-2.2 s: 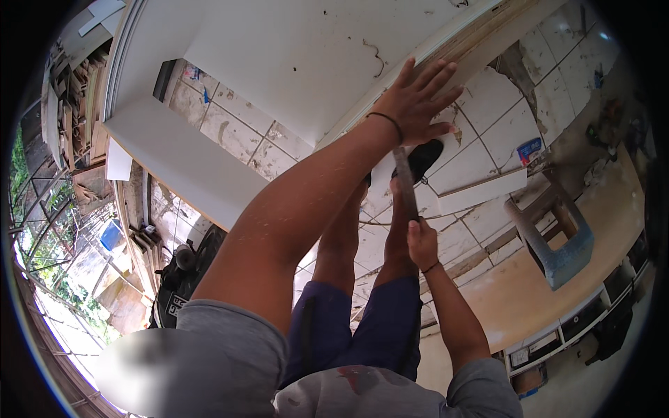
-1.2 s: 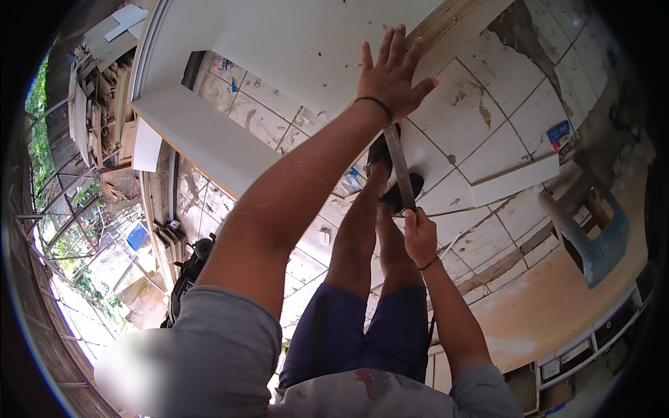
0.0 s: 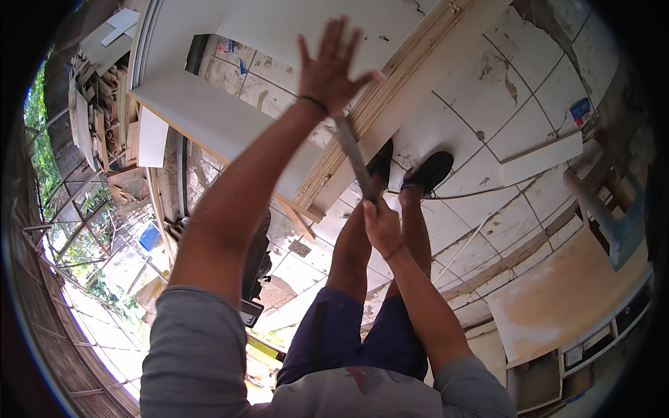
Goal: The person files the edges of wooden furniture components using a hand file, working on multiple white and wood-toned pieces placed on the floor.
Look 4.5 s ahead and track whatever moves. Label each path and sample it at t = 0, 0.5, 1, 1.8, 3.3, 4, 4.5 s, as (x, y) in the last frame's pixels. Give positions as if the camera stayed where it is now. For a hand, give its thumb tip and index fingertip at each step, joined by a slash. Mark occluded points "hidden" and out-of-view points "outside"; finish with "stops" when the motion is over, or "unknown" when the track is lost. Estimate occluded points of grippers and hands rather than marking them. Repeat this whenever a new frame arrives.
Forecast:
long metal hand file with green handle: (354, 159) (342, 172) (309, 174) (349, 193) (472, 300) (543, 246) hidden
left hand: (386, 82)/(366, 31) (370, 103)/(348, 50) (316, 94)/(290, 57) (349, 116)/(322, 78) (318, 244)/(318, 224) (513, 150)/(463, 118) unknown
right hand: (369, 206)/(372, 209) (358, 216)/(361, 216) (334, 214)/(340, 220) (368, 228)/(375, 231) (449, 321)/(451, 319) (520, 282)/(516, 277) (644, 219)/(640, 225)

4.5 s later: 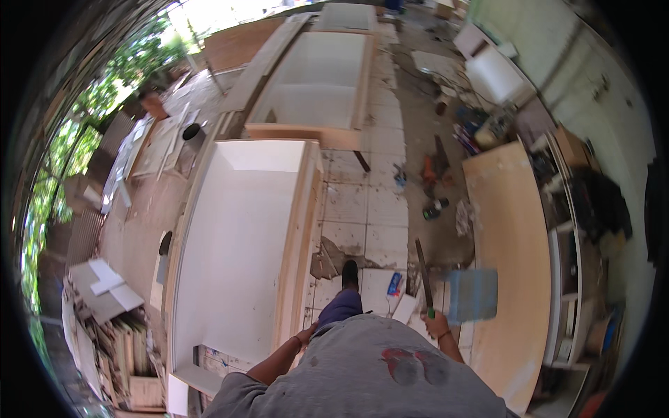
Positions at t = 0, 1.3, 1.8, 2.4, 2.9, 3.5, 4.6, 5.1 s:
long metal hand file with green handle: (425, 280) (459, 129) (388, 126) (362, 123) (368, 122) (358, 126) (361, 131) (363, 125)
left hand: (319, 317)/(320, 330) (365, 146)/(364, 156) (356, 117)/(350, 123) (349, 102)/(343, 105) (353, 102)/(344, 103) (344, 106)/(334, 104) (346, 113)/(337, 109) (343, 113)/(332, 112)
right hand: (422, 318)/(427, 320) (456, 150)/(458, 155) (402, 133)/(403, 140) (378, 134)/(380, 139) (381, 133)/(384, 137) (374, 139)/(377, 143) (380, 146)/(382, 150) (389, 134)/(390, 133)

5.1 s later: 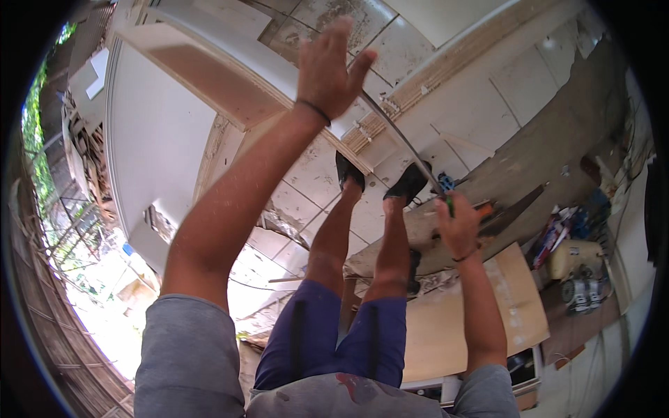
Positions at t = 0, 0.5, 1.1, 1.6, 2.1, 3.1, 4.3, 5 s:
long metal hand file with green handle: (401, 141) (492, 127) (426, 86) (422, 88) (414, 91) (391, 68) (395, 161) (395, 162)
left hand: (374, 59)/(346, 25) (404, 187)/(351, 128) (404, 159)/(364, 130) (401, 158)/(364, 128) (396, 156)/(369, 127) (388, 163)/(357, 133) (341, 141)/(353, 138) (324, 142)/(334, 136)
right hand: (440, 202)/(446, 194) (539, 117)/(546, 95) (452, 46)/(448, 26) (443, 51)/(444, 34) (426, 64)/(434, 40) (401, 32)/(409, 9) (441, 172)/(452, 170) (438, 168)/(448, 167)

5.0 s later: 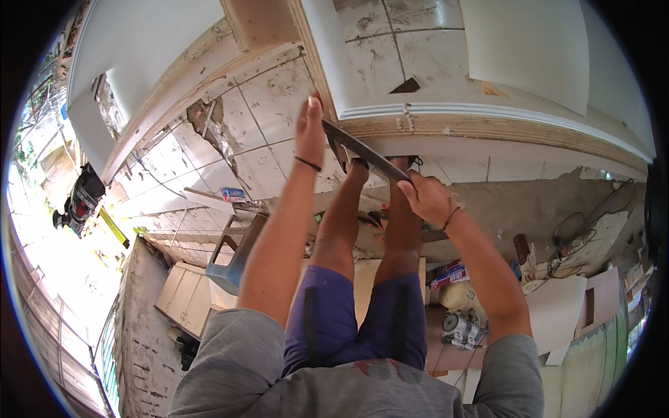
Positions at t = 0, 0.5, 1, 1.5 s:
left hand: (313, 99)/(324, 94) (310, 94)/(308, 82) (329, 97)/(322, 83) (331, 103)/(330, 93)
right hand: (402, 183)/(410, 184) (400, 175)/(408, 177) (410, 179)/(420, 183) (416, 181)/(427, 185)

